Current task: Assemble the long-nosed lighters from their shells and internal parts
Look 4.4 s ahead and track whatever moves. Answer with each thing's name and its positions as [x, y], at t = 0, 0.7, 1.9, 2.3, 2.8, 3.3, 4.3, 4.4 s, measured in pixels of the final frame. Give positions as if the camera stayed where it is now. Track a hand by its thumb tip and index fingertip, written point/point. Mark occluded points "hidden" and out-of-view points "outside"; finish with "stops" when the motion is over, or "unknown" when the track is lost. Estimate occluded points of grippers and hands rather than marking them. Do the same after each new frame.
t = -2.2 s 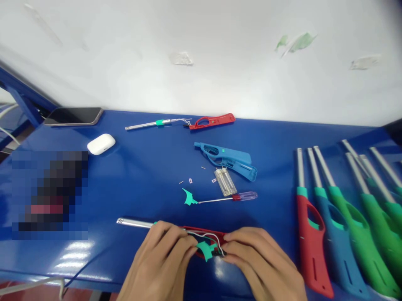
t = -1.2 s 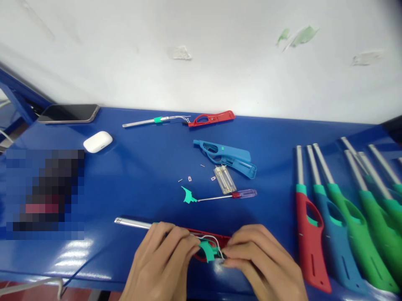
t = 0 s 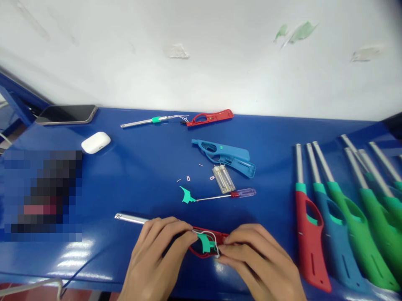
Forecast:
left hand: [176, 238]/[196, 237] [177, 239]/[195, 237] [196, 244]/[201, 242] [182, 246]/[192, 232] [162, 229]/[178, 228] [164, 196]/[173, 184] [169, 179]/[173, 181] [169, 178]/[175, 178]
right hand: [225, 254]/[221, 256] [224, 252]/[222, 256] [227, 255]/[217, 247] [234, 258]/[221, 247] [232, 258]/[224, 248] [257, 245]/[244, 242] [217, 177]/[221, 177] [219, 176]/[221, 177]

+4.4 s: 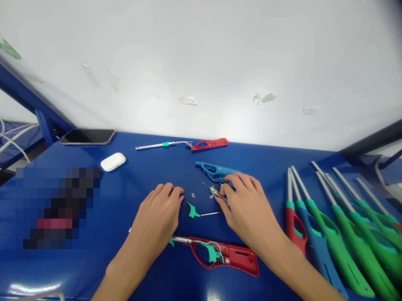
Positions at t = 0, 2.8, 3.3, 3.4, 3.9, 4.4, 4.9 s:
clear fuel tank: [219, 196] [229, 259] [226, 257] [226, 256] [252, 255] [231, 261] [228, 259]
small pale pink clip: [193, 195] hidden hidden [219, 254] [241, 258] hidden hidden
right hand: [220, 193]/[222, 194] [236, 260]/[224, 245] [238, 251]/[220, 242] [238, 249]/[220, 241] [248, 246]/[242, 243] [236, 242]/[221, 240] [230, 242]/[219, 239]

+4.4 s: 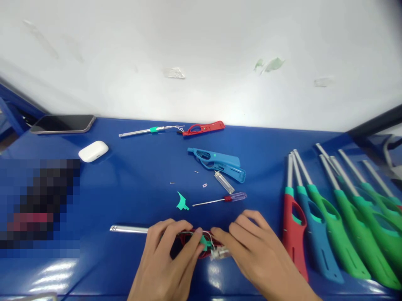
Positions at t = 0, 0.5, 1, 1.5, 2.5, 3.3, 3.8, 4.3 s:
clear fuel tank: [223, 253] [219, 251] [222, 255] [219, 252] [228, 234] [226, 233] [223, 234] [223, 234]
left hand: [185, 242]/[202, 232] [185, 240]/[201, 235] [190, 238]/[201, 236] [189, 237]/[200, 236] [195, 230]/[207, 228] [192, 233]/[208, 231] [199, 237]/[209, 233] [196, 239]/[207, 231]
right hand: [229, 234]/[213, 231] [222, 235]/[211, 230] [227, 237]/[209, 226] [224, 232]/[210, 227] [229, 232]/[227, 241] [226, 230]/[222, 238] [225, 232]/[215, 232] [225, 233]/[214, 230]

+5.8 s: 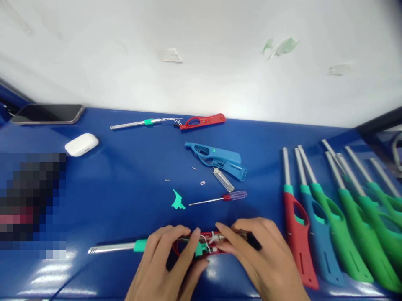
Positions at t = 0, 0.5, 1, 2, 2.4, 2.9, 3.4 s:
left hand: [194, 255]/[200, 233] [190, 259]/[201, 246] [193, 254]/[204, 242] [193, 254]/[199, 237] [193, 257]/[199, 238] [147, 205]/[157, 194] [116, 222]/[128, 213]
right hand: [230, 237]/[219, 224] [230, 241]/[216, 236] [235, 244]/[215, 233] [242, 242]/[218, 235] [245, 248]/[226, 241] [253, 205]/[241, 187] [222, 162]/[219, 146]

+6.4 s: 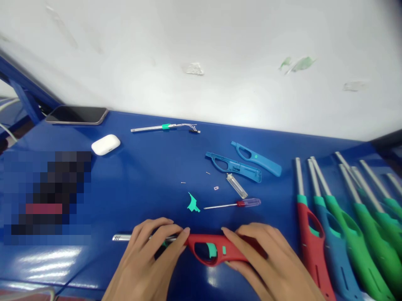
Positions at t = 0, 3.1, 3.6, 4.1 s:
red lighter body with metal nozzle: [201, 242] hidden [207, 271] [204, 266]
red shell cover: [225, 249] hidden [235, 279] [232, 277]

